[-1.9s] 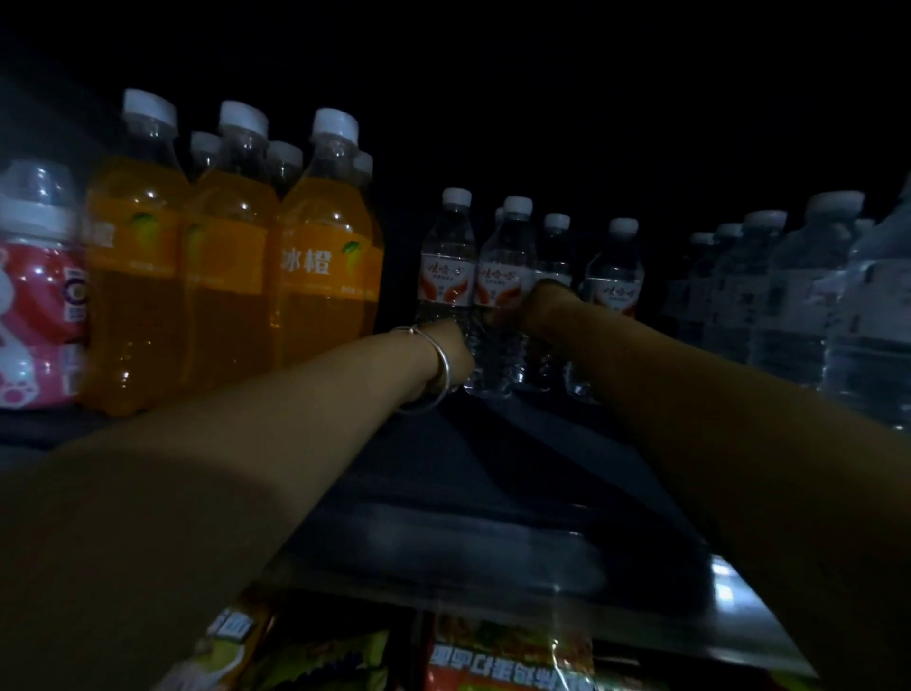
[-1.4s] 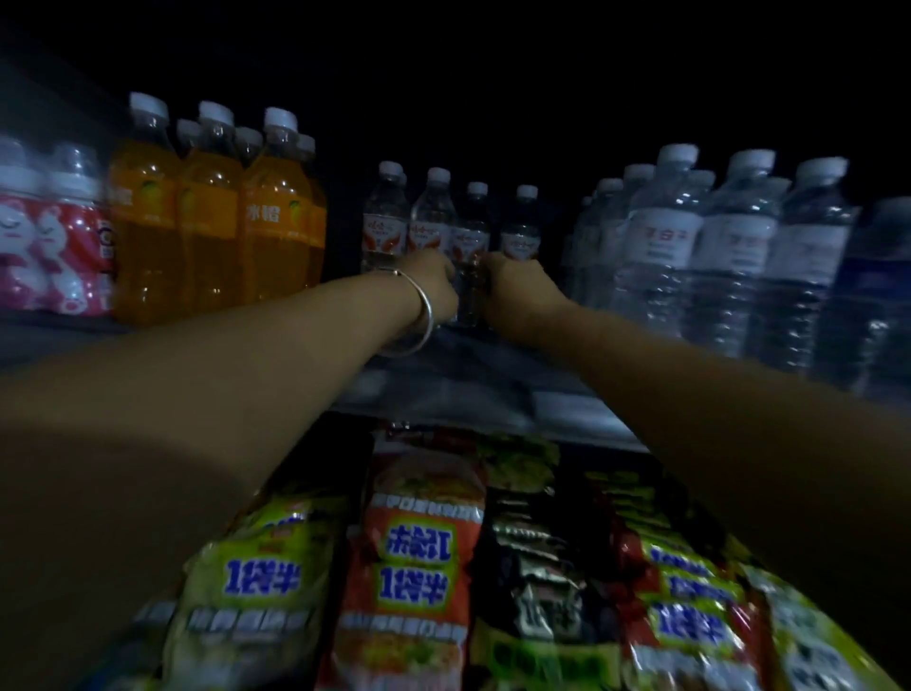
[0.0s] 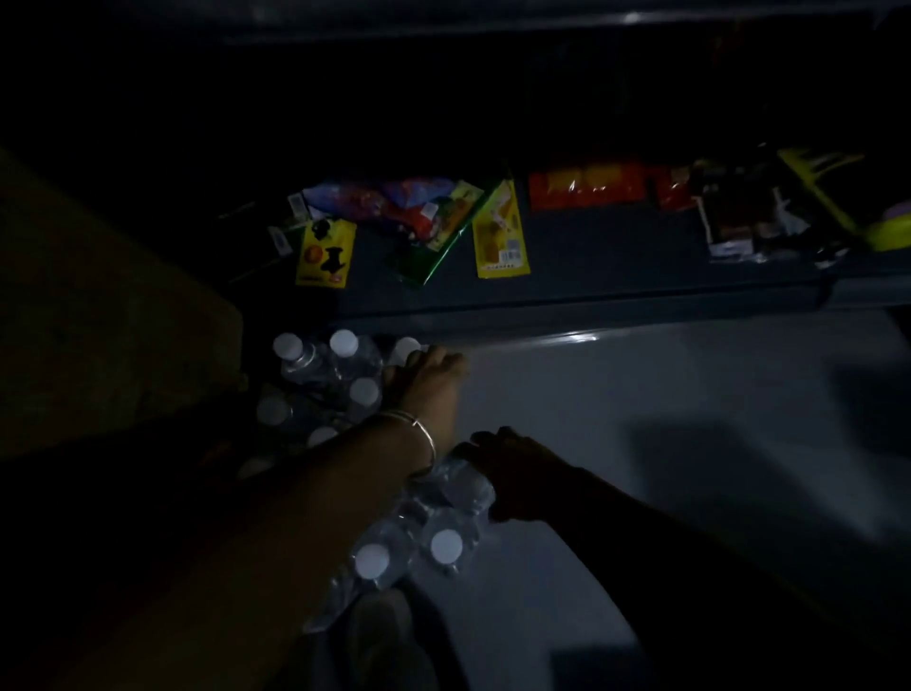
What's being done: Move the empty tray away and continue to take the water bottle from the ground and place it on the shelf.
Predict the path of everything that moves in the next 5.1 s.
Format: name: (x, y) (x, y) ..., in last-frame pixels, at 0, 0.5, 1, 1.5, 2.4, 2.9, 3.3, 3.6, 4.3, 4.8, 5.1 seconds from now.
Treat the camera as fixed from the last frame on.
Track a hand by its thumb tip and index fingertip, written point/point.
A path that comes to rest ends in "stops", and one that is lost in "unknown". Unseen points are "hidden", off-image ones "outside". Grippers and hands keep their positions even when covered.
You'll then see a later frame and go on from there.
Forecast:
clear water bottle with red and white label: (467, 487) (460, 491) (491, 385) hidden hidden hidden hidden hidden hidden hidden hidden
left hand: (441, 410)/(466, 360) (435, 429)/(458, 374) (454, 278)/(498, 211) unknown
right hand: (488, 510)/(451, 443) (480, 515)/(447, 462) (494, 430)/(486, 358) unknown

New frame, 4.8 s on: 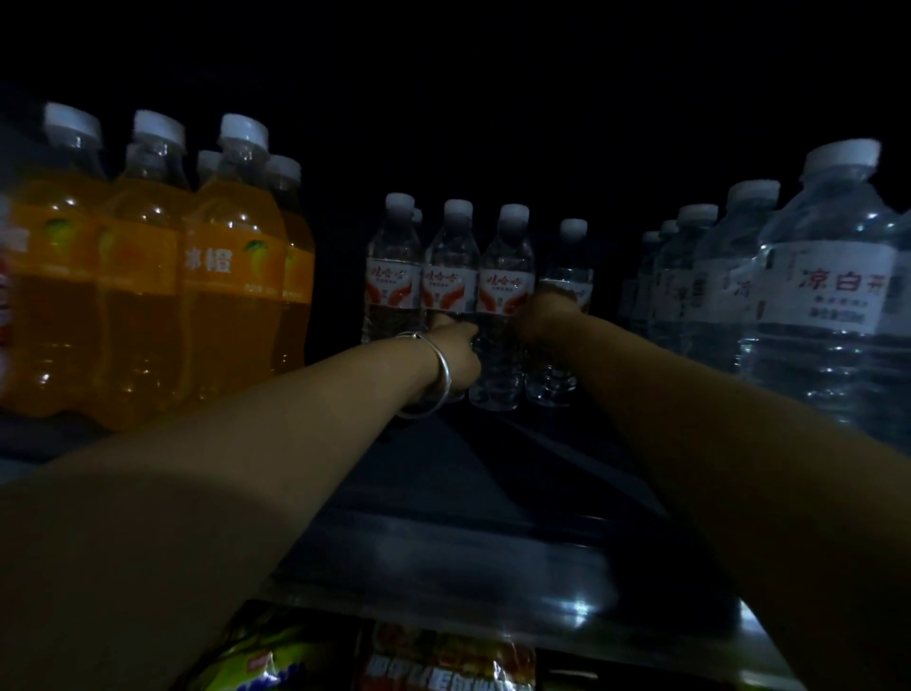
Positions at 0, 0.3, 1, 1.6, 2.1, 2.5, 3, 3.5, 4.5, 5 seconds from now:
left hand: (474, 369)/(470, 326) (479, 363)/(489, 344) outside/(762, 649) outside outside outside unknown
right hand: (508, 323)/(506, 311) (518, 331)/(518, 313) outside outside unknown

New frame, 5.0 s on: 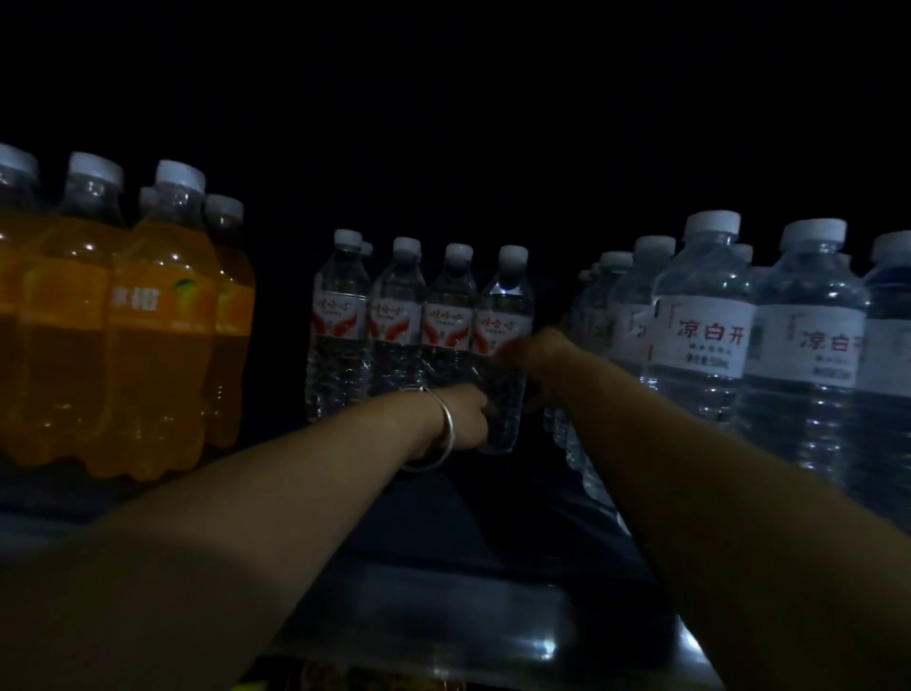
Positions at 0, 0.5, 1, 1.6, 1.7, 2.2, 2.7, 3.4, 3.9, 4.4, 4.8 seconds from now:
clear water bottle with red and white label: hidden hidden hidden hidden hidden hidden hidden hidden hidden (458, 440) (374, 324)
left hand: (480, 434)/(494, 416) (478, 438)/(481, 414) (507, 438)/(501, 426) outside outside unknown
right hand: (491, 361)/(500, 353) (506, 346)/(511, 343) (507, 376)/(515, 370) outside outside unknown

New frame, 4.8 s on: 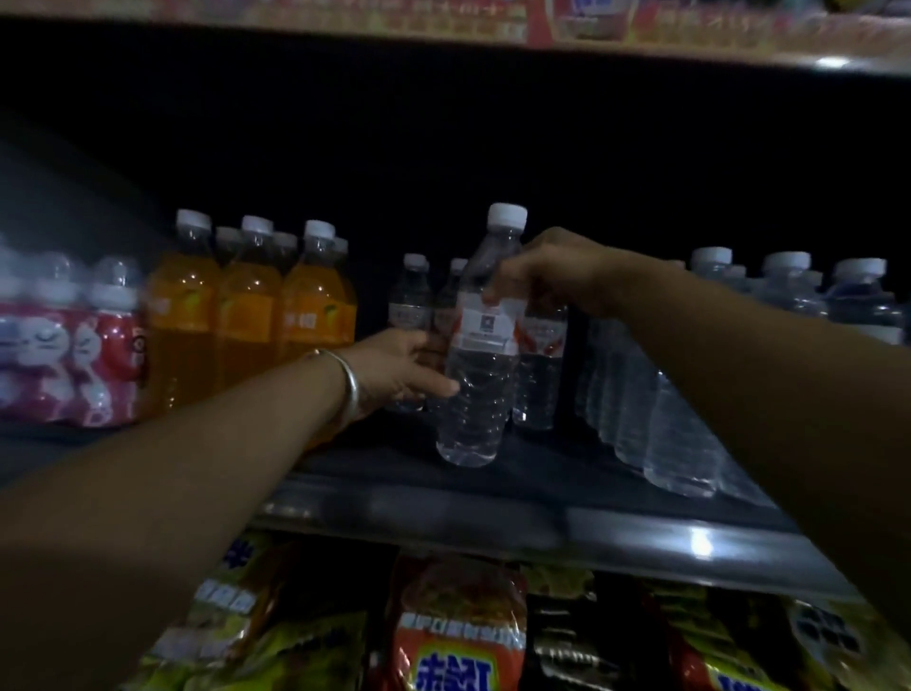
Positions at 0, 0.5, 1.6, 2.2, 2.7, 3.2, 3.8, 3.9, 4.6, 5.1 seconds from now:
clear water bottle with red and white label: (484, 338) (468, 346) (416, 337) (404, 337) (403, 329) stops
left hand: (452, 392)/(469, 359) (460, 394)/(457, 370) (411, 355)/(401, 349) (392, 369)/(391, 356) (392, 375)/(389, 373) (449, 468)/(455, 414) outside outside outside outside
right hand: (481, 298)/(491, 299) (460, 312)/(460, 309) (409, 317)/(415, 316) (406, 314)/(403, 316) (422, 340)/(427, 337) (531, 436)/(505, 385) outside outside outside outside

